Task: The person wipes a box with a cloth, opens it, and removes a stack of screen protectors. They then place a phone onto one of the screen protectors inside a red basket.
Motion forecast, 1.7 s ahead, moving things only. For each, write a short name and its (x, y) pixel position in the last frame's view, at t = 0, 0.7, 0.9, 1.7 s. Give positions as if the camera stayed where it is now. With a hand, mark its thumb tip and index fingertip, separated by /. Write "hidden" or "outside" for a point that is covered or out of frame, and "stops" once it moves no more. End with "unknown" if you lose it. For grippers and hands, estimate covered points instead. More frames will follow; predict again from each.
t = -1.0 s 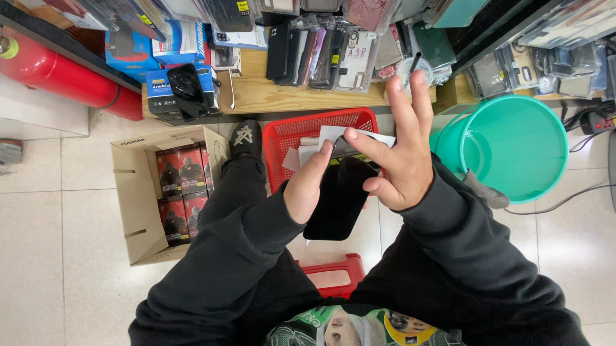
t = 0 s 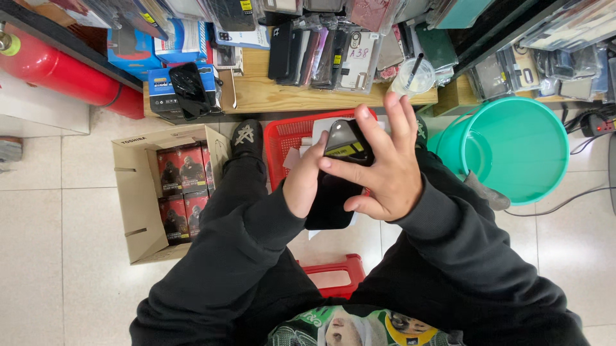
black phone with screen protector and white cloth: (339, 177) (343, 179) (339, 172) (301, 139)
left hand: (325, 133)/(356, 141) (326, 134)/(366, 130) (318, 134)/(342, 132) (259, 104)/(315, 93)
right hand: (352, 212)/(322, 163) (375, 175)/(363, 112) (375, 165)/(367, 103) (358, 190)/(329, 138)

